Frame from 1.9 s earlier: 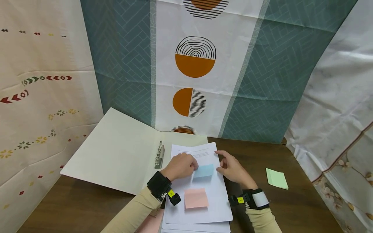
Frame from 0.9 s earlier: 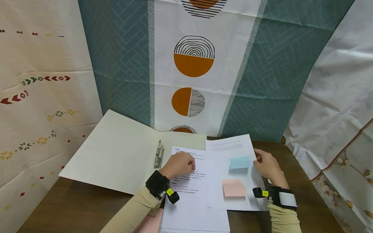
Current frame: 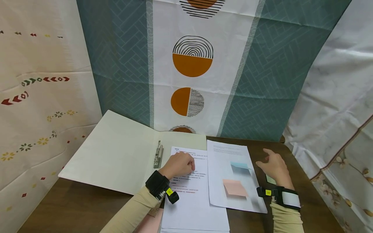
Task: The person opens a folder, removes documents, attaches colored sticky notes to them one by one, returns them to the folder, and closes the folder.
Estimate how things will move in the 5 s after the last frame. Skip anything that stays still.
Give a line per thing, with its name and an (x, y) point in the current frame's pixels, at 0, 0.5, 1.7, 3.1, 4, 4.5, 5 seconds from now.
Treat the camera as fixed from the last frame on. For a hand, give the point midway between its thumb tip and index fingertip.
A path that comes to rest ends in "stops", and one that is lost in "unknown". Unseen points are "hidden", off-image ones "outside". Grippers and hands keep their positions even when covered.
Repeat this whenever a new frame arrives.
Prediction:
green sticky note pad: (270, 179) (270, 179) (270, 175) (262, 161) (234, 157) (210, 164) (210, 165)
left hand: (189, 169) (189, 170) (190, 169) (190, 169) (197, 159) (202, 160) (202, 162)
right hand: (261, 156) (269, 166) (270, 173) (265, 158) (233, 154) (208, 160) (206, 160)

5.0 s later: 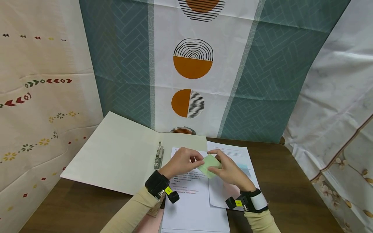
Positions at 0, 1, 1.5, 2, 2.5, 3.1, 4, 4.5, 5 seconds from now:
green sticky note pad: (210, 166) (208, 170) (205, 170) (211, 154) (205, 153) (202, 156) (204, 152) (201, 154) (197, 148)
left hand: (202, 163) (201, 161) (201, 161) (198, 148) (201, 157) (199, 158) (202, 160) (203, 161) (198, 156)
right hand: (206, 161) (210, 160) (211, 164) (220, 153) (214, 154) (210, 156) (211, 154) (209, 156) (210, 150)

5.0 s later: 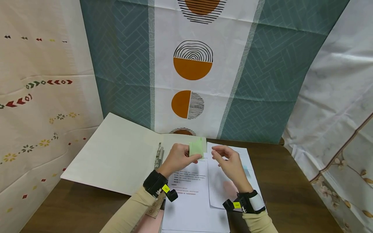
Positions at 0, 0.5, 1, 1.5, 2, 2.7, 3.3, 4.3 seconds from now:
green sticky note pad: (196, 149) (201, 157) (202, 157) (201, 156) (199, 151) (196, 146) (187, 141) (160, 177)
single green sticky note: hidden hidden hidden (206, 157) (213, 153) (217, 149) (219, 148) (220, 147)
left hand: (198, 157) (203, 169) (205, 172) (205, 171) (200, 161) (190, 154) (185, 146) (156, 183)
right hand: (210, 151) (197, 163) (199, 162) (201, 161) (213, 155) (220, 152) (222, 151) (223, 151)

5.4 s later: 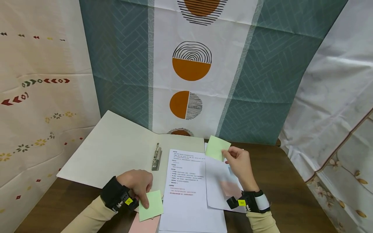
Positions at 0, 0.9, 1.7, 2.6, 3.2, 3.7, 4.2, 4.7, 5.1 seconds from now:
green sticky note pad: (150, 205) (149, 204) (145, 223) stops
single green sticky note: (217, 148) (217, 148) (217, 148) (211, 150) (205, 154) (199, 161) (197, 159) (199, 170) (196, 173)
left hand: (143, 203) (153, 195) (154, 200) (191, 166) (188, 161) (186, 160) (183, 159) (186, 165) (185, 165)
right hand: (221, 151) (221, 152) (220, 151) (215, 156) (211, 159) (206, 164) (205, 160) (206, 157) (205, 165)

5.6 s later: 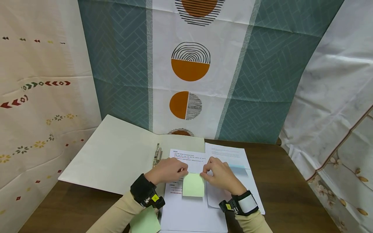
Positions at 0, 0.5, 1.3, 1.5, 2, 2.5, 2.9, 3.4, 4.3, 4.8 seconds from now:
single green sticky note: (194, 185) (193, 192) stops
left hand: (183, 175) (182, 180) (182, 182) (182, 183) (182, 182) (182, 183) (182, 182) (188, 182) (180, 183) (185, 184)
right hand: (201, 178) (201, 185) (204, 186) (199, 183) (198, 183) (200, 182) (200, 184) (203, 185) stops

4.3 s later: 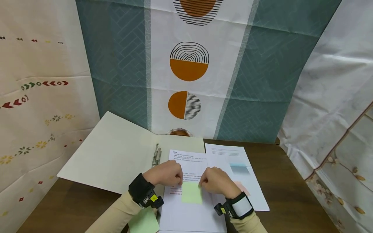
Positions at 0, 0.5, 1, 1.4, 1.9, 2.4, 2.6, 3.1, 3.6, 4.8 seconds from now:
white sheet with blue and pink sticky notes: (234, 176) (234, 176) (234, 176) (234, 176) (234, 176) (233, 175) (233, 175) (235, 172) (236, 162) (218, 158)
left hand: (179, 182) (184, 184) (181, 184) (182, 184) (182, 184) (182, 184) (182, 184) (182, 184) (182, 184) (175, 169)
right hand: (201, 185) (202, 185) (209, 172) (239, 155) (243, 163) (246, 173) (247, 173) (247, 171) (247, 158) (231, 155)

